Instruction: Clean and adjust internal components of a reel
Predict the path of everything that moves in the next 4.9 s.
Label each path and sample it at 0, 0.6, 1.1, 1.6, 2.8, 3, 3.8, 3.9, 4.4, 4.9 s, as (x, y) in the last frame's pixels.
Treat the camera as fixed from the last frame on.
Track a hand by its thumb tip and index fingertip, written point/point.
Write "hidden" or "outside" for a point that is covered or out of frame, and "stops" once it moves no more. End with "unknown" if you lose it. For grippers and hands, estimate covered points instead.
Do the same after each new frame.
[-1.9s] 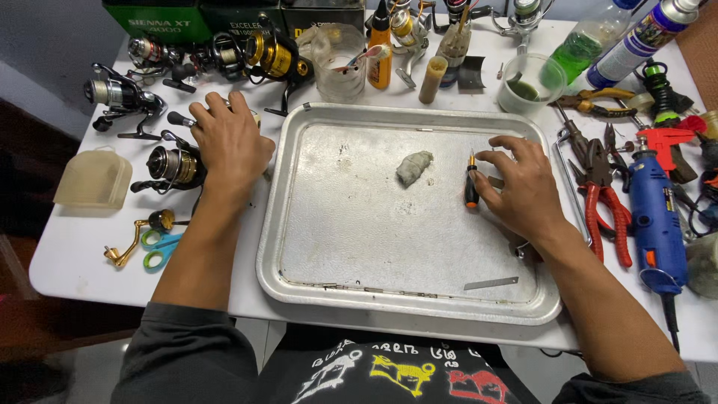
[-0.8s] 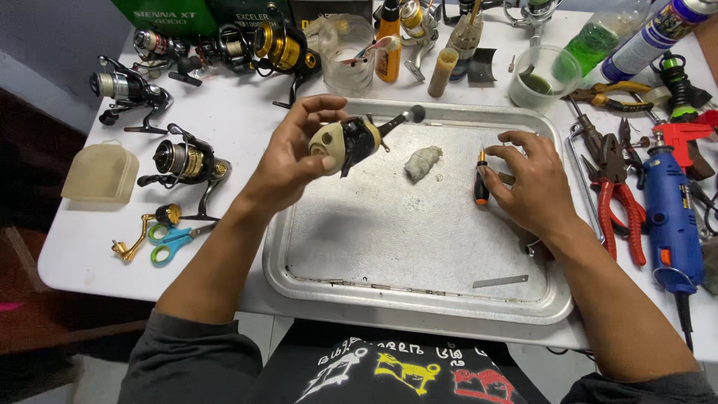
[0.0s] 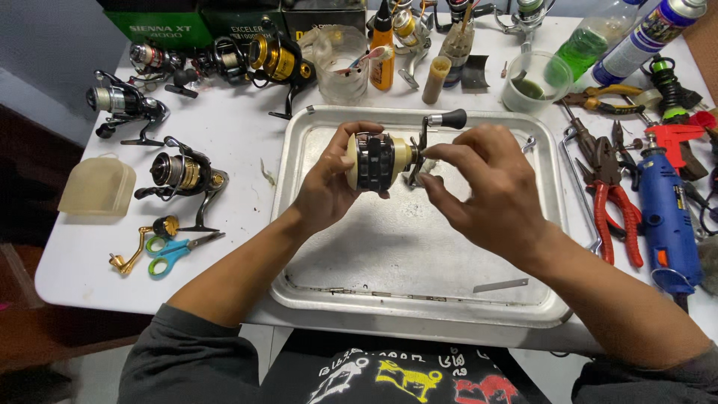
cream and black baitcasting reel: (377, 162) (367, 154) (391, 174) (387, 169) (369, 156) (387, 159) (417, 154) (408, 161) (395, 174) (396, 182)
cream reel side plate: (352, 162) (344, 155) (370, 178) (366, 175) (350, 166) (379, 173) (446, 152) (434, 163) (425, 178) (424, 180)
reel spool with shaft: hidden hidden hidden hidden hidden hidden (423, 165) (421, 168) (413, 181) (405, 194)
left hand: (347, 164)/(376, 126) (345, 157)/(364, 124) (377, 186)/(393, 142) (373, 188)/(388, 137) (350, 173)/(371, 116) (393, 190)/(381, 125) (402, 194)/(398, 152) (404, 195)/(400, 155) (396, 198)/(358, 124) (395, 199)/(391, 169)
right hand: (426, 171)/(429, 151) (537, 94)/(542, 97) (457, 182)/(457, 137) (461, 115)/(450, 124) (415, 191)/(408, 163) (382, 202)/(393, 133) (435, 180)/(425, 134) (421, 194)/(419, 138) (419, 199)/(421, 154) (422, 201)/(420, 153)

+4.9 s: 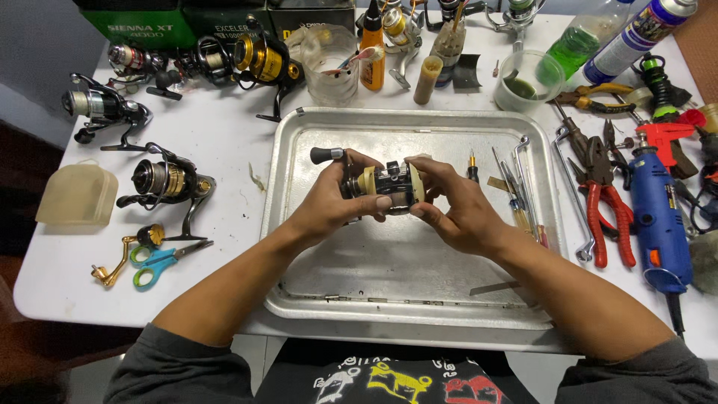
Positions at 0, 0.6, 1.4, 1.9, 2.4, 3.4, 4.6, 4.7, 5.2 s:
cream and black baitcasting reel: (388, 186) (388, 189) (365, 174) (362, 174) (362, 175) (364, 173) (380, 180) (371, 177) (369, 198)
cream reel side plate: (416, 184) (415, 188) (456, 155) (457, 157) (455, 160) (471, 144) (466, 137) (453, 142) (463, 152)
reel spool with shaft: (397, 199) (395, 200) (370, 183) (365, 181) (367, 182) (369, 180) (385, 188) (375, 184) (372, 207)
left hand: (388, 205)/(382, 173) (385, 198)/(384, 175) (356, 185)/(363, 153) (346, 187)/(357, 151) (348, 189)/(358, 153) (349, 186)/(358, 151) (364, 194)/(374, 156) (354, 189)/(366, 152) (343, 210)/(372, 167)
right hand: (415, 206)/(412, 157) (409, 210)/(406, 156) (474, 137)/(433, 134) (475, 137)/(434, 134) (475, 137)/(430, 137) (503, 119)/(449, 123) (477, 127)/(459, 122) (456, 138)/(459, 129) (472, 130)/(481, 138)

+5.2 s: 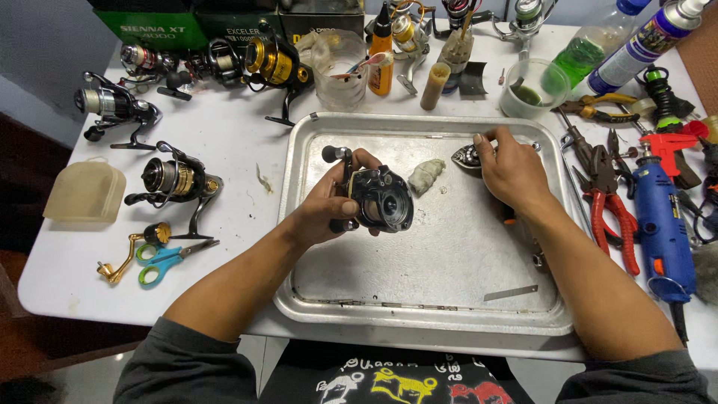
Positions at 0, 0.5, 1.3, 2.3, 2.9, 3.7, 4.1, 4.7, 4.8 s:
cream and black baitcasting reel: (378, 199) (394, 187) (398, 195) (397, 190) (396, 191) (380, 174) (374, 173) stops
cream reel side plate: (469, 157) (486, 154) stops
reel spool with shaft: (381, 208) (405, 198) (413, 208) (426, 201) (432, 204) (454, 167) (456, 161) (478, 132) (475, 133)
left hand: (353, 210)/(382, 169) (390, 203)/(391, 169) (396, 212)/(392, 175) (391, 208)/(386, 172) (394, 214)/(391, 172) (380, 193)/(380, 152) (349, 156)/(366, 144) (345, 139)/(365, 158) (341, 135)/(364, 154)
right hand: (478, 136)/(486, 144) (444, 182)/(445, 166) (425, 202)/(425, 198) (434, 209)/(435, 181) (437, 213)/(442, 184) (462, 181)/(463, 144) (460, 180)/(468, 145) (473, 153)/(490, 121) (470, 152)/(487, 121)

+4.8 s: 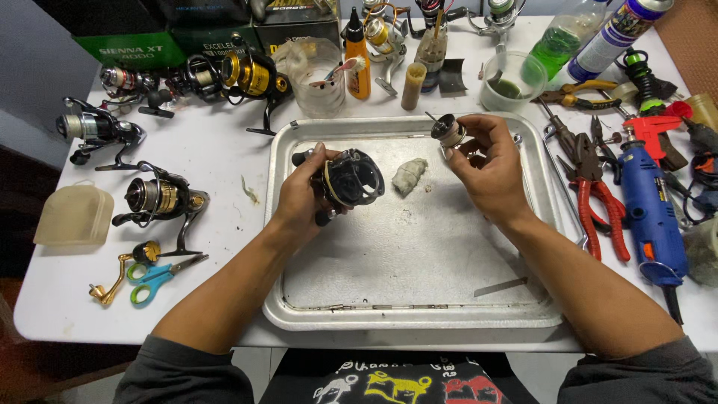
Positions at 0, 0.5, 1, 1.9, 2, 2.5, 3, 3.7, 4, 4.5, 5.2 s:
cream and black baitcasting reel: (350, 180) (343, 195) (347, 209) (366, 172) (367, 171) (370, 174) (377, 176) (370, 186) (368, 188) (369, 193) (370, 194)
reel spool with shaft: (449, 131) (439, 139) (413, 155) (387, 145) stops
left hand: (318, 143)/(343, 160) (321, 157)/(348, 173) (338, 162)/(362, 187) (347, 169)/(358, 157) (348, 168)/(359, 156) (350, 166)/(363, 158) (352, 167)/(371, 151) (366, 217)/(363, 145) (368, 214)/(370, 150) (360, 202)/(375, 161) (361, 203)/(379, 168)
right hand: (447, 151)/(462, 119) (443, 157)/(452, 127) (419, 172)/(421, 145) (401, 144)/(397, 129) (403, 148)/(393, 135) (386, 193)/(380, 161) (376, 202)/(384, 158) (369, 212)/(375, 169) (368, 217)/(374, 171) (372, 229)/(375, 172) (371, 227)/(373, 165)

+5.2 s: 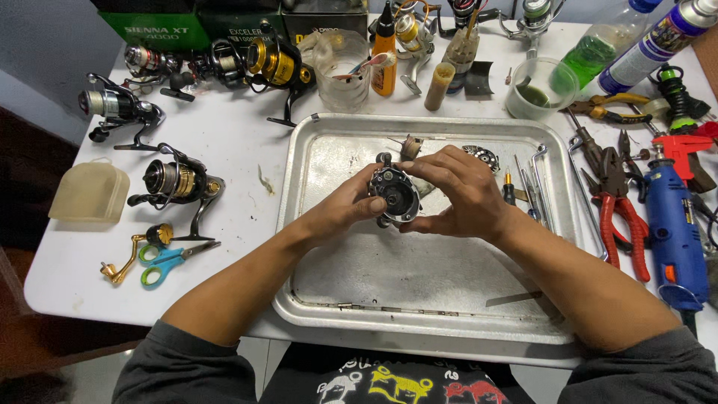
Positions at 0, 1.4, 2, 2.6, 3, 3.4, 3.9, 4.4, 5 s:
cream and black baitcasting reel: (393, 193) (381, 183) (383, 182) (431, 160) (429, 163) (429, 162) (409, 161) (388, 171) (374, 188)
left hand: (383, 201)/(401, 167) (393, 208)/(377, 145) (402, 208)/(370, 141) (396, 204)/(387, 150) (386, 191)/(378, 160) (343, 156)/(352, 142) (393, 182)/(405, 168) (393, 189)/(384, 147) (400, 196)/(393, 158)
right hand: (392, 227)/(400, 164) (393, 215)/(394, 178) (396, 206)/(402, 162) (416, 183)/(425, 131) (414, 189)/(420, 138) (455, 132)/(416, 139) (408, 192)/(413, 129) (394, 197)/(401, 149) (390, 201)/(380, 163)

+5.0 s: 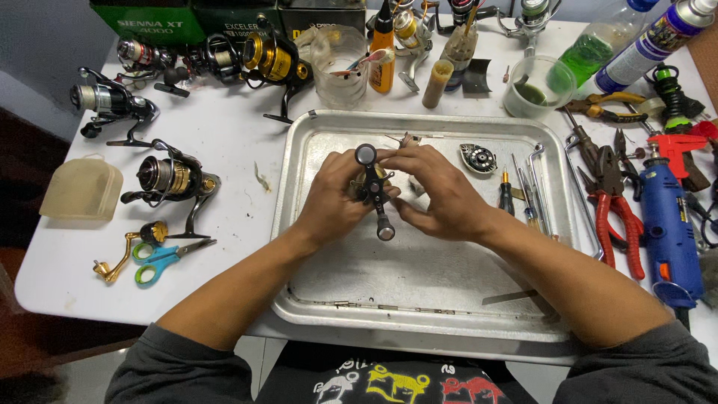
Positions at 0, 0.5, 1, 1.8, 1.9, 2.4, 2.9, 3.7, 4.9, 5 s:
cream and black baitcasting reel: (371, 185) (359, 176) (361, 176) (365, 185) (365, 184) (369, 191) (371, 193) (373, 198) (369, 190) (369, 189)
long screwdriver with clear yellow handle: (528, 210) (528, 210) (528, 210) (505, 190) (476, 180) (407, 196) (410, 198) (403, 207) (370, 191) (385, 186)
left hand: (397, 193)/(390, 155) (385, 180)/(376, 165) (386, 181)/(379, 169) (386, 187)/(374, 170) (385, 187)/(375, 167) (383, 202)/(365, 153) (378, 200)/(367, 156) (365, 198)/(369, 167) (371, 201)/(364, 154) (370, 200)/(363, 155)
right hand: (388, 198)/(378, 160) (485, 116)/(494, 128) (533, 187)/(547, 187) (539, 184)/(536, 183) (512, 201)/(500, 197) (458, 222)/(442, 207) (459, 223)/(445, 208) (455, 233)/(436, 212) (436, 214)/(428, 201) (433, 204)/(434, 176)

